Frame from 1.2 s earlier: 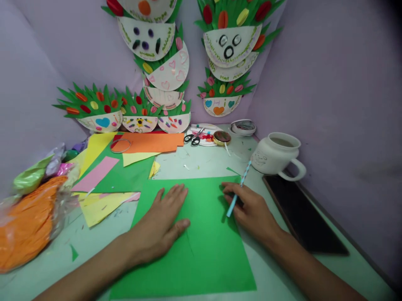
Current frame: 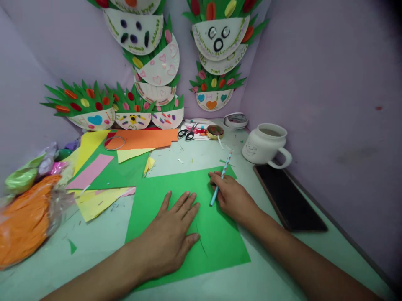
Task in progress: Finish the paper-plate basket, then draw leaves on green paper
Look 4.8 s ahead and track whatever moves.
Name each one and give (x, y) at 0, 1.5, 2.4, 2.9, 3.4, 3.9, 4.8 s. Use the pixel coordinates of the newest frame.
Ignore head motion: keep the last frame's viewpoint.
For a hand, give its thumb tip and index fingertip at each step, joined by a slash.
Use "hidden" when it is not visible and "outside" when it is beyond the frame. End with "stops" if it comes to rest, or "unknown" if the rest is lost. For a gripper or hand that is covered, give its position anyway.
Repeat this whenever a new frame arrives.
large green paper sheet: (187, 219) (179, 204) stops
light blue pencil: (221, 178) (215, 170) (215, 171) (215, 172) (215, 171) (215, 171) (236, 164)
left hand: (197, 235)/(203, 207) (201, 232)/(199, 202) (201, 236)/(198, 198) stops
right hand: (218, 188)/(208, 184) (212, 178)/(204, 174) (212, 179)/(205, 175) (212, 179)/(205, 174) (211, 178)/(205, 174) (212, 179)/(204, 174) (233, 154)/(218, 157)

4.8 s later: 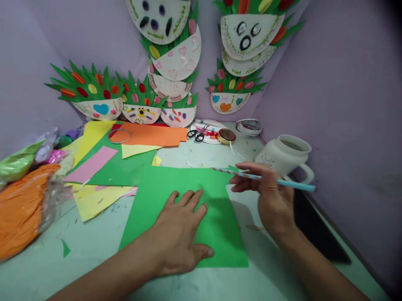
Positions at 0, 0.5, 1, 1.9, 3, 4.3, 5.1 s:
light blue pencil: (264, 179) (250, 192) (250, 170) (235, 174) (233, 176) (237, 185) (244, 204)
right hand: (262, 168)/(239, 168) (222, 176)/(223, 176) (214, 167)/(215, 177) (206, 176)/(206, 188) (203, 179)/(205, 188) (207, 187)/(209, 201) (211, 204)/(212, 216)

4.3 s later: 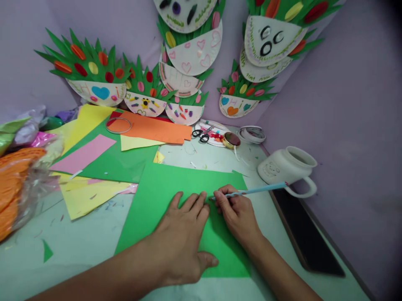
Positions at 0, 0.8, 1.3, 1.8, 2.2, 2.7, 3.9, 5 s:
light blue pencil: (247, 192) (257, 213) (264, 233) (264, 232) (267, 243) (276, 273) outside (302, 290)
left hand: (221, 261)/(211, 207) (218, 260)/(210, 209) (217, 261)/(209, 209) (212, 233)/(210, 211) (212, 237)/(210, 210) (212, 239)/(210, 210) (211, 241)/(209, 214) (214, 255)/(209, 213)
right hand: (216, 192)/(215, 206) (220, 210)/(219, 223) (222, 225)/(221, 238) (222, 225)/(221, 238) (223, 233)/(222, 248) (225, 260)/(225, 276) (215, 268)/(210, 274) (239, 266)/(237, 289)

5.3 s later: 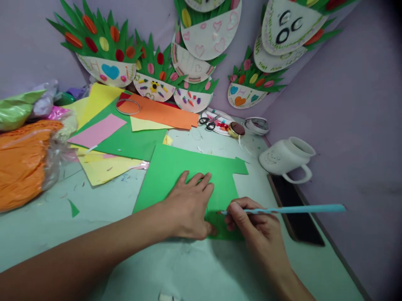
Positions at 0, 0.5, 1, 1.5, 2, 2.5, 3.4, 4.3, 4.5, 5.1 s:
light blue pencil: (281, 211) (261, 208) (256, 207) (250, 196) (246, 184) (245, 182) (238, 166) (239, 158) (241, 158) (259, 163)
right hand: (231, 206)/(228, 220) (223, 210)/(222, 225) (220, 209)/(218, 222) (216, 199)/(216, 219) (213, 187)/(213, 207) (213, 184)/(213, 203) (210, 171)/(211, 183) (211, 163)/(212, 174) (212, 160)/(213, 170) (223, 157)/(223, 164)

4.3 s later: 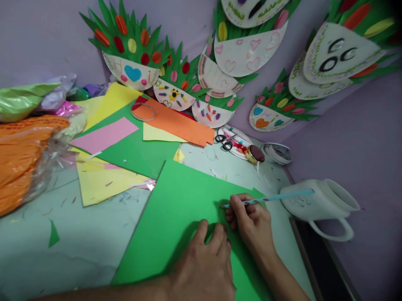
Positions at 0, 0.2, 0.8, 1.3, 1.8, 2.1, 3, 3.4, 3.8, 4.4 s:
large green paper sheet: (197, 236) (197, 236) (197, 236) (208, 235) (205, 231) (206, 230) (205, 229) (209, 215) (208, 216) (207, 217)
light blue pencil: (267, 199) (270, 199) (297, 215) (271, 255) (254, 255) (254, 256) (254, 254) (252, 237) stops
left hand: (238, 273)/(231, 244) (238, 274)/(230, 244) (238, 277)/(229, 242) (243, 287)/(237, 246) (218, 271)/(229, 243) (216, 269)/(228, 238) (207, 274)/(221, 236) (215, 255)/(224, 222) (215, 255)/(223, 221) (215, 256)/(221, 217)
right hand: (229, 197)/(227, 209) (231, 193)/(228, 203) (247, 193)/(244, 199) (250, 217)/(241, 204) (247, 229)/(236, 211) (249, 232)/(235, 211) (248, 232)/(235, 211) (250, 227)/(237, 201) stops

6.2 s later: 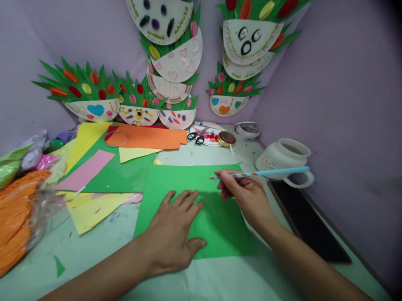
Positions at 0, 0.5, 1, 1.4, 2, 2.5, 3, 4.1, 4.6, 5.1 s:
light blue pencil: (259, 174) (227, 167) (225, 170) (224, 171) (224, 174) (225, 176) (227, 180) (235, 196) stops
right hand: (220, 172)/(215, 177) (201, 172)/(200, 181) (198, 174)/(199, 187) (198, 176)/(198, 186) (198, 179)/(198, 190) (199, 180)/(199, 192) (200, 184)/(200, 197) (203, 196)/(200, 201) stops

